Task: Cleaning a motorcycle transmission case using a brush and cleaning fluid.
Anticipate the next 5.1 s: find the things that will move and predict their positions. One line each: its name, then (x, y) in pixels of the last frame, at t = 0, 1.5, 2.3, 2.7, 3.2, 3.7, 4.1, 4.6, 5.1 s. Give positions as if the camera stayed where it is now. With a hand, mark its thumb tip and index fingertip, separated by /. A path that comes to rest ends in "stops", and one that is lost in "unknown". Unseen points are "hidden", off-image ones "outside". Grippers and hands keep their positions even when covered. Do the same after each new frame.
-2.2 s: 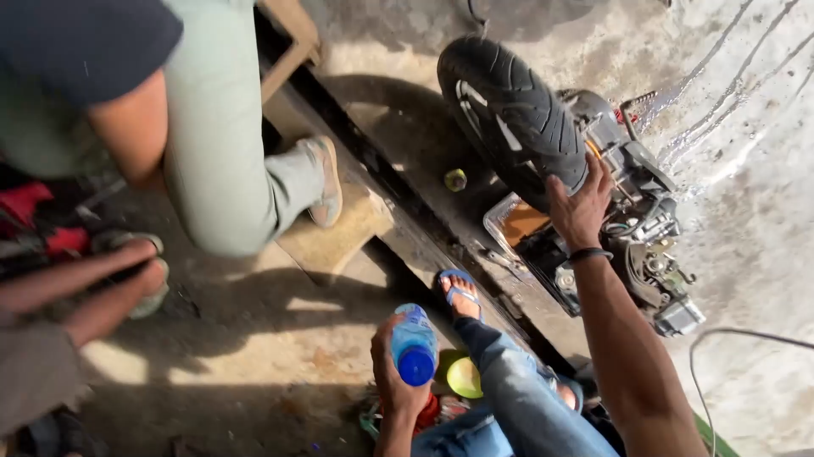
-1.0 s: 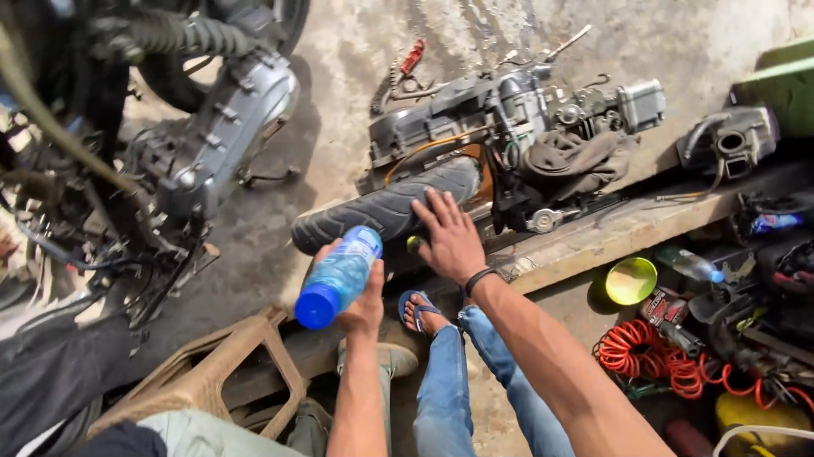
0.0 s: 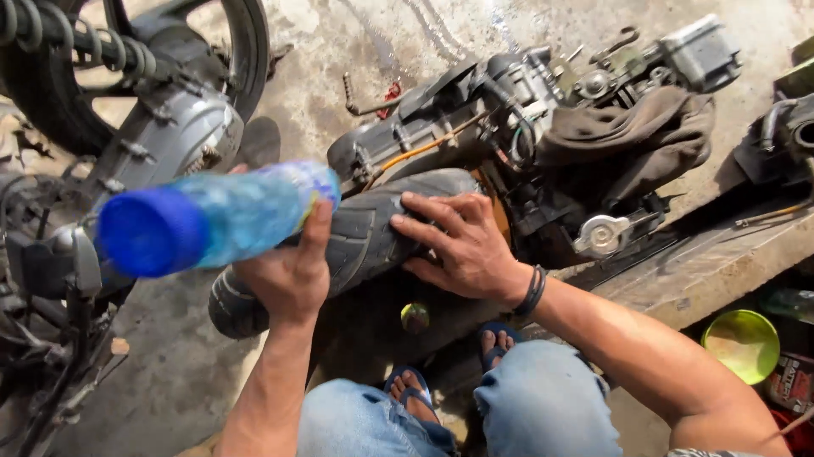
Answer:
blue plastic bottle with blue cap: (223, 218) (191, 212) (175, 260) (195, 237) (222, 241) (221, 242) (340, 181) hidden hidden
left hand: (324, 203)/(245, 175) (278, 199)/(213, 185) (273, 220)/(180, 212) (271, 214)/(172, 212) (276, 218)/(194, 216) (286, 226)/(204, 205) (367, 180)/(309, 139) unknown
right hand: (401, 262)/(393, 221) (394, 269)/(410, 223) (408, 266)/(407, 224) (461, 315)/(456, 304) (576, 297)/(581, 297) (636, 282)/(644, 285) (691, 196)/(687, 199) (700, 128)/(702, 121) (599, 106)/(598, 106)

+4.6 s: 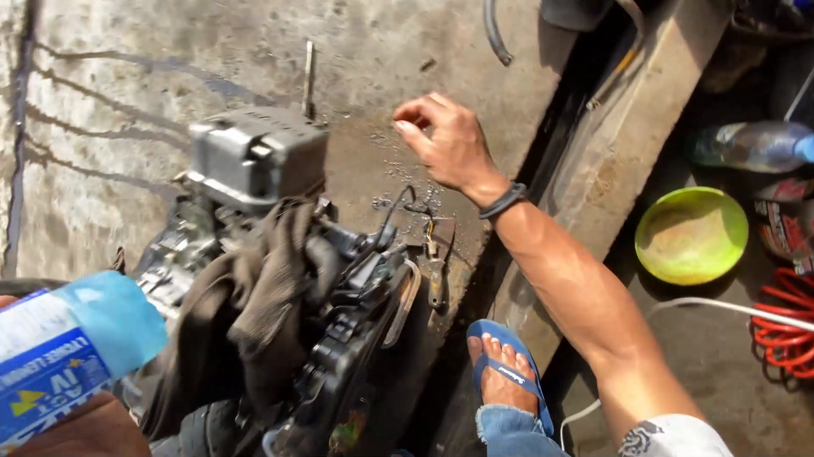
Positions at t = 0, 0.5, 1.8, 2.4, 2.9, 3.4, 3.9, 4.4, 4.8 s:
blue plastic bottle with blue cap: hidden hidden (105, 265) outside outside outside outside outside outside
white toothbrush: (309, 79) (309, 79) (313, 98) (384, 64) (433, 219) outside (352, 452) (349, 432) (352, 435)
right hand: (400, 128)/(396, 119) (346, 124)/(349, 120) (318, 89)/(326, 91) (392, 80)/(386, 64) (453, 248)/(444, 218) outside (380, 445)/(383, 432) (379, 431)/(374, 414) (381, 430)/(381, 419)

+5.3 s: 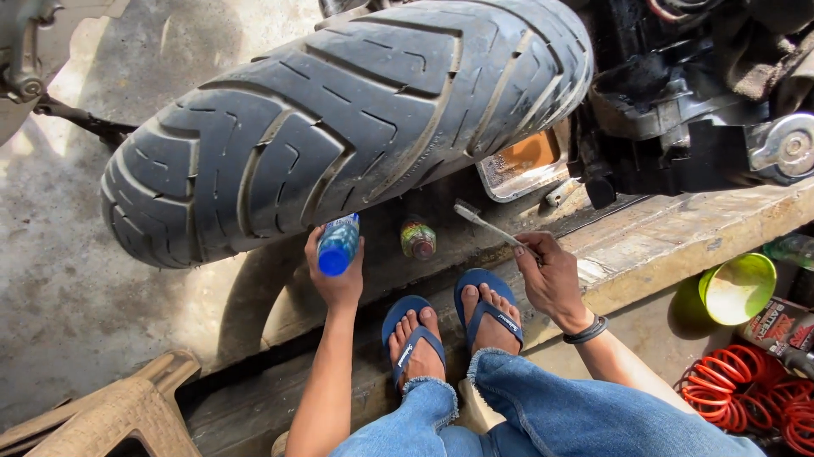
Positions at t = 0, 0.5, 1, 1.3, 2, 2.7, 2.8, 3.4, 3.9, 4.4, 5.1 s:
green-labelled bottle with brown cap: (418, 239) (418, 239) (422, 255) (424, 244) (476, 241) (509, 224) (522, 222) (560, 203) (563, 214) (552, 208) (543, 214)
white toothbrush: (493, 228) (505, 236) (519, 234) (525, 238) (706, 242) (782, 256) (782, 259) (659, 235) (590, 228) (638, 237) (606, 242)
left hand: (362, 244)/(321, 233) (403, 278)/(362, 260) (439, 268)/(417, 236) (446, 274)/(413, 239) (489, 274)/(450, 241) (516, 277)/(464, 205) (527, 277)/(469, 211) (563, 255)/(504, 207) (570, 265)/(511, 215) (563, 254)/(508, 210) (556, 257)/(505, 206)
right hand: (519, 248)/(518, 240) (524, 245)/(525, 239) (537, 242)/(532, 234) (540, 242)/(534, 236) (745, 259)/(746, 250) outside outside (659, 278)/(659, 264) (606, 261)/(619, 237) (639, 276)/(632, 268) (595, 264)/(581, 262)

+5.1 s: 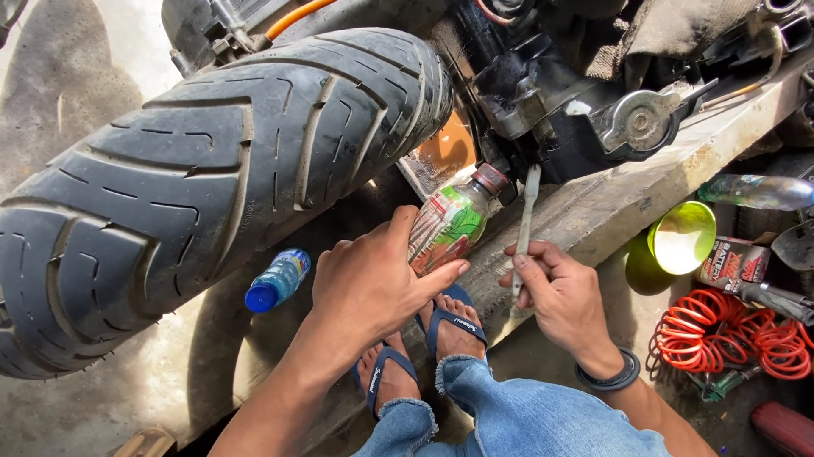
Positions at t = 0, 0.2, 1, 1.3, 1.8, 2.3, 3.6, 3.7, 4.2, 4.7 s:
green-labelled bottle with brown cap: (448, 226) (449, 225) (445, 224) (446, 222) (428, 219) (417, 225) (415, 220) (417, 226) (418, 262) (442, 284)
white toothbrush: (524, 235) (525, 228) (522, 201) (523, 198) (590, 195) (559, 186) (509, 145) (523, 147) (521, 141) (608, 45)
left hand: (465, 268)/(412, 225) (466, 268)/(413, 229) (464, 268)/(411, 227) (466, 262)/(411, 222) (451, 263)/(397, 225) (439, 263)/(381, 212) (435, 255)/(390, 233) (432, 259)/(394, 242) (430, 259)/(416, 241) (446, 253)/(476, 250)
right hand: (518, 259)/(507, 258) (525, 251)/(513, 245) (519, 223)/(509, 223) (521, 231)/(512, 225) (617, 211)/(625, 196) (598, 198)/(586, 179) (515, 158)/(535, 161) (541, 149)/(557, 144) (513, 129)/(526, 138) (690, 29)/(669, 36)

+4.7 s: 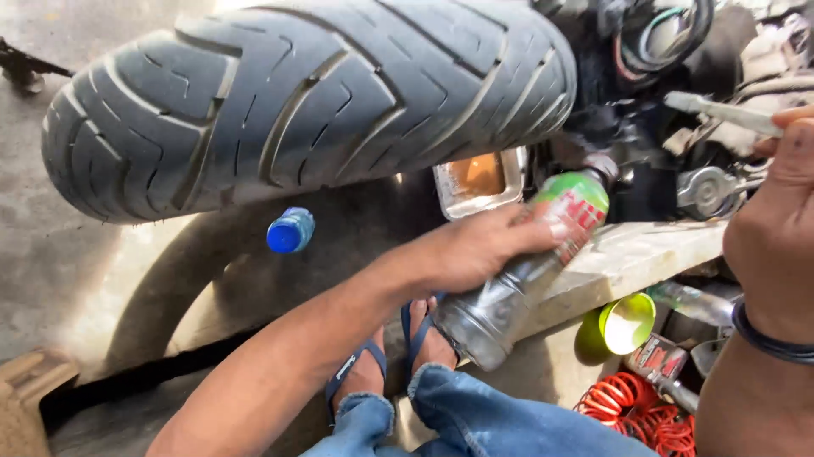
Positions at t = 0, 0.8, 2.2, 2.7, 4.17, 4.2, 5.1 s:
green-labelled bottle with brown cap: (528, 260) (511, 240) (507, 233) (510, 222) (507, 225) stops
white toothbrush: (735, 116) (642, 109) (659, 106) (684, 100) (624, 91) (617, 99) (637, 99)
left hand: (564, 228)/(558, 243) (541, 217)/(527, 217) (527, 244)/(502, 194) (522, 240)/(500, 185) (525, 229)/(505, 186) (524, 231)/(506, 186) (527, 238)/(506, 188)
right hand: outside/(780, 126) (678, 91)/(676, 91) (702, 92)/(708, 102) (731, 78)/(756, 106) (686, 66)/(707, 128) (678, 66)/(696, 129) (640, 45)/(682, 93)

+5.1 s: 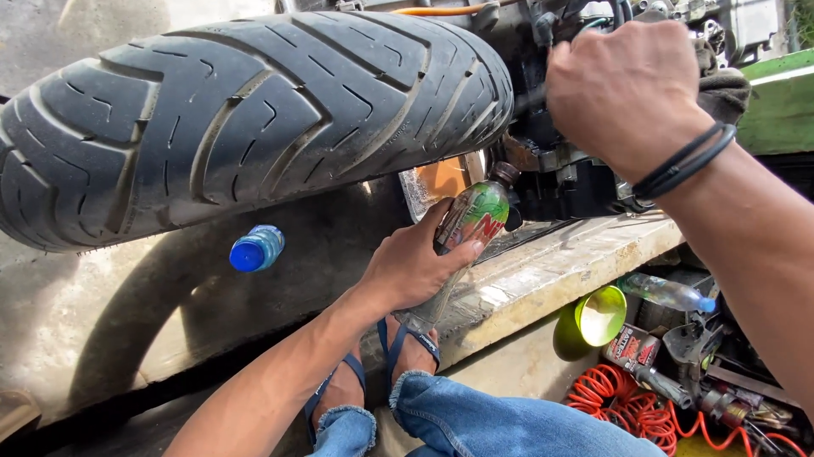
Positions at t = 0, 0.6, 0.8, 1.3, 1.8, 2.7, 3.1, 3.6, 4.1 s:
green-labelled bottle with brown cap: (460, 237) (464, 234) (466, 235) (464, 228) (462, 236) (462, 239) (463, 244) (491, 246) (478, 247)
white toothbrush: (565, 109) (577, 108) (579, 117) (577, 114) (562, 119) (534, 96) (531, 97) (527, 98) hidden
left hand: (478, 245)/(458, 199) (476, 241)/(447, 195) (477, 244)/(452, 200) (475, 240)/(447, 193) (477, 242)/(449, 196) (476, 243)/(453, 203) (478, 248)/(455, 211) (508, 217)/(503, 228) (496, 221)/(485, 215)
right hand: (560, 61)/(602, 102) (608, 106)/(639, 132) (611, 115)/(637, 130) (608, 115)/(641, 142) (590, 117)/(632, 135) (564, 99)/(601, 140) (548, 85)/(553, 101) (564, 83)/(567, 104) (554, 64)/(556, 96)

